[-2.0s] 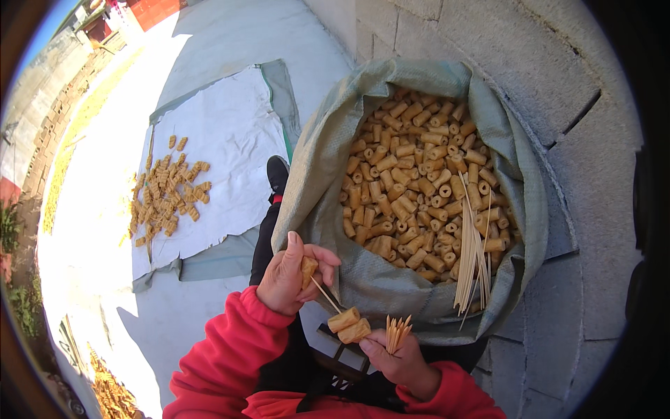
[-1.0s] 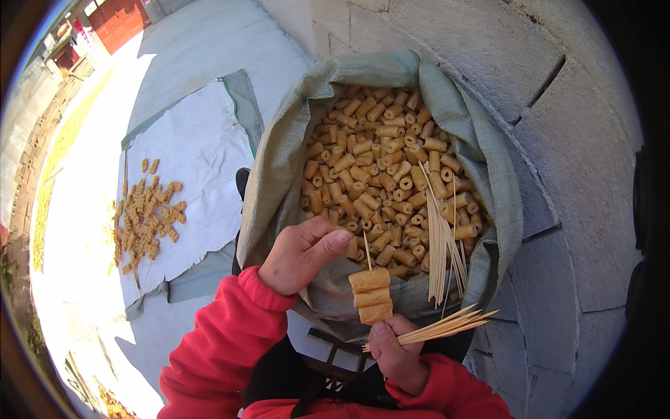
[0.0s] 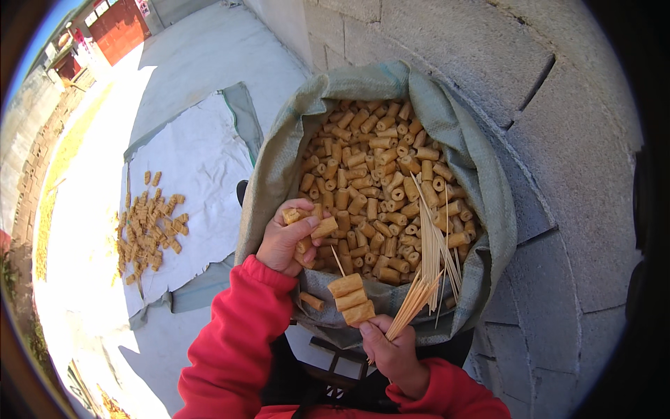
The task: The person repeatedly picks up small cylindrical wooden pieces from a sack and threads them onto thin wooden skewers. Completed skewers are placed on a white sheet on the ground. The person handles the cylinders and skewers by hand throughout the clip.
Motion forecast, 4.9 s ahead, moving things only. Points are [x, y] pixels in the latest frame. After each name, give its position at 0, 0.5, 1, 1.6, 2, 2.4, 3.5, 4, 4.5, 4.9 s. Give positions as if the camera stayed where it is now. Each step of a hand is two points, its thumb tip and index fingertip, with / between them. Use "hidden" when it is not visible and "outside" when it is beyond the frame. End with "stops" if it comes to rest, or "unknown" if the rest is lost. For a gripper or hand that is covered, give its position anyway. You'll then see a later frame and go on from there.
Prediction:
bundle of thin wooden skewers: [408, 309] [407, 308] [406, 324] [402, 327] [389, 333] [377, 332] [391, 316] [380, 304] [322, 334] [340, 329]
wooden skewer for cylinders: [345, 284] [342, 286] [345, 294] [337, 303] [319, 314] [316, 320] [314, 322] [250, 299] hidden hidden
small tan cylinder: [345, 285] [342, 288] [342, 291] [334, 301] [319, 315] [314, 321] [316, 322] [244, 296] hidden hidden
handful of tan cylinders: [304, 224] [297, 229] [292, 259] [290, 283] [262, 276] [270, 292] [263, 302] [201, 296] [272, 332] [280, 331]
left hand: [311, 219]/[308, 205] [315, 237]/[305, 216] [314, 258]/[306, 236] [313, 286]/[318, 282] [278, 283]/[283, 270] [283, 303]/[298, 283] [286, 308]/[285, 308] [213, 288]/[221, 282] [293, 336]/[297, 327] [303, 335]/[307, 331]
right hand: [365, 327]/[353, 327] [364, 328]/[354, 333] [362, 331]/[356, 338] [358, 336]/[356, 343] [351, 345]/[350, 354] [346, 348]/[344, 351] [346, 348]/[337, 355] [358, 330]/[338, 339] [320, 363]/[311, 369] [329, 355]/[310, 358]

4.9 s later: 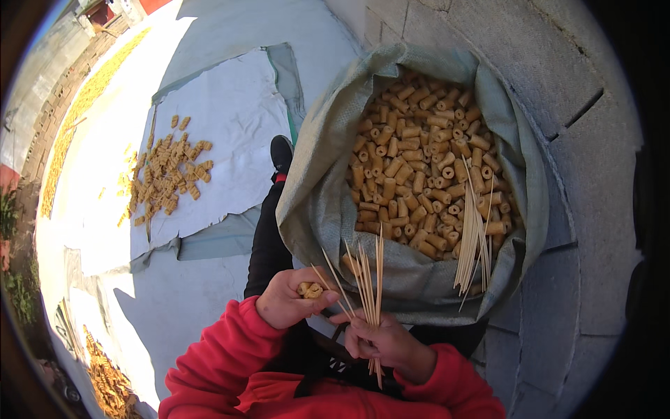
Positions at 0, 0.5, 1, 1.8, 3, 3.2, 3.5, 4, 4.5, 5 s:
bundle of thin wooden skewers: [370, 296] [381, 298] [387, 322] [392, 358] [376, 384] [377, 387] [389, 380] [357, 397] [368, 383] [368, 391]
wooden skewer for cylinders: [334, 294] [318, 296] [352, 288] [333, 336] [331, 350] [334, 351] [336, 346] [319, 366] [329, 355] [320, 363]
handful of tan cylinders: [310, 290] [285, 284] [319, 304] [289, 330] [281, 330] [290, 338] [286, 336] [280, 347] [278, 348] [281, 344]
left hand: [334, 297]/[337, 294] [304, 281]/[305, 285] [342, 314]/[334, 308] [300, 323]/[305, 330] [293, 324]/[298, 330] [312, 344]/[316, 348] [297, 336]/[302, 352] [280, 351]/[279, 360] [292, 332]/[304, 340] [280, 309]/[314, 326]
right hand: [354, 322]/[331, 323] [357, 315]/[347, 315] [353, 325]/[352, 311] [352, 362]/[344, 357] [345, 378]/[340, 371] [343, 379]/[341, 373] [348, 377]/[344, 376] [350, 397]/[345, 390] [345, 383]/[342, 378] [340, 392]/[338, 386]

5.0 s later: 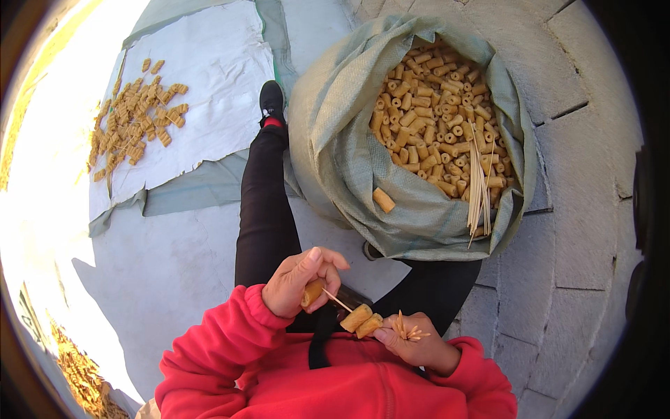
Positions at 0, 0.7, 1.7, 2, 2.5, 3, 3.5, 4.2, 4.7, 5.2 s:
bundle of thin wooden skewers: [405, 331] [421, 296] [401, 308] [409, 309] [371, 333] [377, 316] [416, 299] [396, 306] [422, 305] [440, 299]
wooden skewer for cylinders: [349, 310] [356, 289] [354, 289] [355, 290] [333, 310] [338, 301] [350, 303] [350, 266] [378, 260] [399, 256]
left hand: [312, 249]/[344, 267] [311, 256]/[323, 237] [345, 285]/[343, 289] [347, 289]/[346, 291] [306, 239]/[324, 243] [324, 251]/[333, 241] [330, 307]/[354, 280] [316, 236]/[359, 240] [339, 229]/[377, 228] [378, 208]/[378, 193]
right hand: [377, 337]/[371, 332] [384, 315]/[375, 324] [370, 319]/[363, 318] [376, 315]/[367, 317] [368, 340]/[364, 332] [367, 327]/[362, 326] [379, 323]/[372, 333] [362, 310]/[354, 308] [388, 302]/[376, 301] [407, 296]/[393, 296]

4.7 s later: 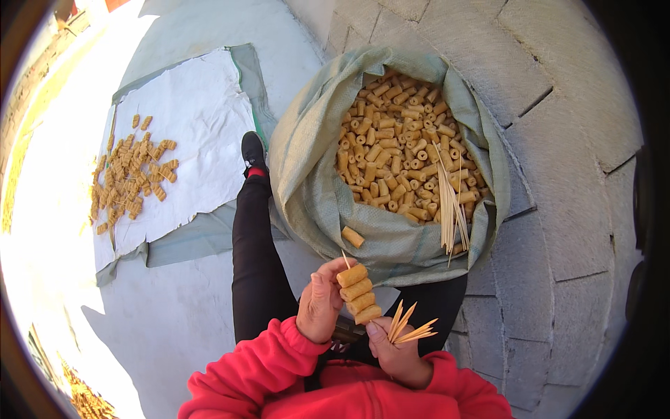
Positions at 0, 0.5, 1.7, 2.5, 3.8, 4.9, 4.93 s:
bundle of thin wooden skewers: [405, 328] [421, 320] [395, 335] [381, 333] [349, 289] [416, 283] [415, 281]
wooden skewer for cylinders: [357, 291] [375, 285] [351, 300] [342, 294] hidden hidden hidden
wooden skewer for cylinders: hidden hidden hidden hidden [332, 283] [375, 252] [375, 251]
small tan cylinder: [353, 237] [354, 238] [327, 258] [328, 270] hidden hidden hidden
left hand: [311, 268]/[349, 263] [352, 244]/[351, 230] [318, 256]/[326, 252] [320, 270]/[340, 270] [335, 289]/[344, 290] [365, 159]/[359, 152] [364, 159]/[359, 154]
right hand: [370, 328]/[360, 328] [386, 321]/[374, 323] [372, 337]/[370, 335] [362, 337]/[361, 334] [347, 323]/[336, 326] [386, 292]/[372, 288] [386, 291]/[372, 287]

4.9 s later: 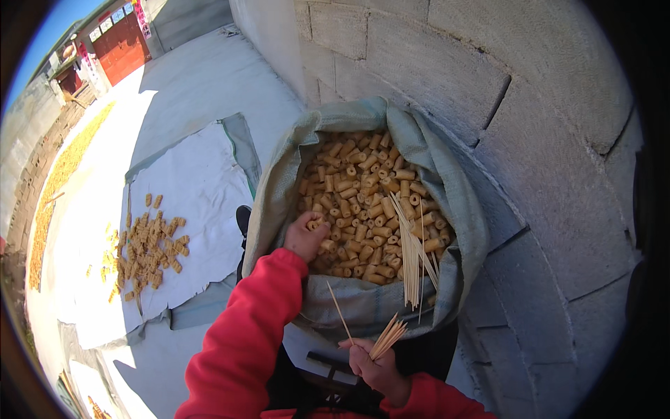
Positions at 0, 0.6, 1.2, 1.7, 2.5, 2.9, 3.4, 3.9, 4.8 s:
bundle of thin wooden skewers: [386, 338] [398, 313] [356, 345] [377, 384] [380, 379] [372, 353] [371, 390] [370, 395] [376, 364]
wooden skewer for cylinders: [340, 314] [361, 296] [330, 324] [330, 360] [337, 362] [321, 335] [318, 381] [330, 363] [328, 352]
handful of tan cylinders: [319, 231] [319, 343] [320, 366] [284, 353] [292, 357] [307, 372] [267, 366] [271, 358] [304, 376]
left hand: [329, 224]/[325, 219] [334, 351]/[336, 340] [329, 355]/[339, 351] [280, 331]/[287, 333] [300, 346]/[301, 341] [321, 363]/[330, 359] [283, 362]/[296, 361] [286, 346]/[298, 341] [320, 364]/[325, 368]
right hand: [352, 351]/[341, 347] [360, 339]/[357, 321] [339, 362]/[333, 346] [351, 388]/[344, 379] [351, 386]/[345, 378] [344, 371]/[339, 370] [353, 405]/[350, 401] [353, 400]/[351, 393] [348, 381]/[350, 391]

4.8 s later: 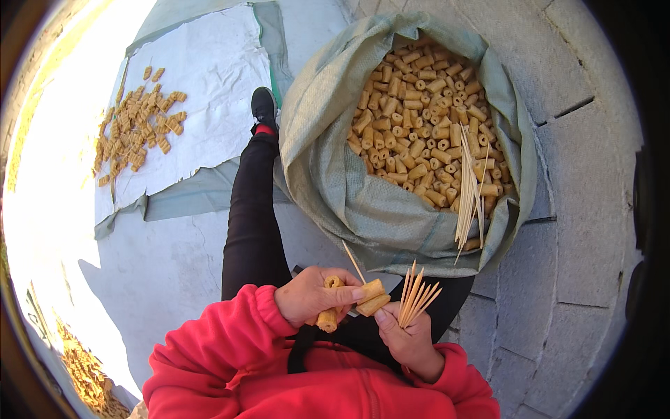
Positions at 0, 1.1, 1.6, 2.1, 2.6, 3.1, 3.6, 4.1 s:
bundle of thin wooden skewers: [414, 300] [425, 258] [404, 311] [401, 311] [407, 320] [377, 343] [395, 321] [400, 314]
wooden skewer for cylinders: [360, 275] [383, 237] [346, 283] [351, 285] [355, 290] [349, 306] [354, 297] [351, 296]
handful of tan cylinders: [330, 302] [328, 291] [295, 271] [296, 269] [311, 286] [310, 295] [305, 301] [310, 308]
left hand: [356, 290]/[355, 295] [348, 280]/[350, 279] [306, 245]/[313, 251] [317, 254]/[318, 258] [338, 284]/[333, 282] [328, 297]/[326, 293] [328, 270]/[334, 285] [341, 288]/[341, 295]
right hand: [380, 315]/[376, 327] [384, 283]/[375, 289] [371, 323]/[368, 325] [375, 323]/[371, 322] [381, 327]/[378, 325] [383, 335]/[381, 330] [379, 331]/[379, 330] [374, 327]/[371, 328]

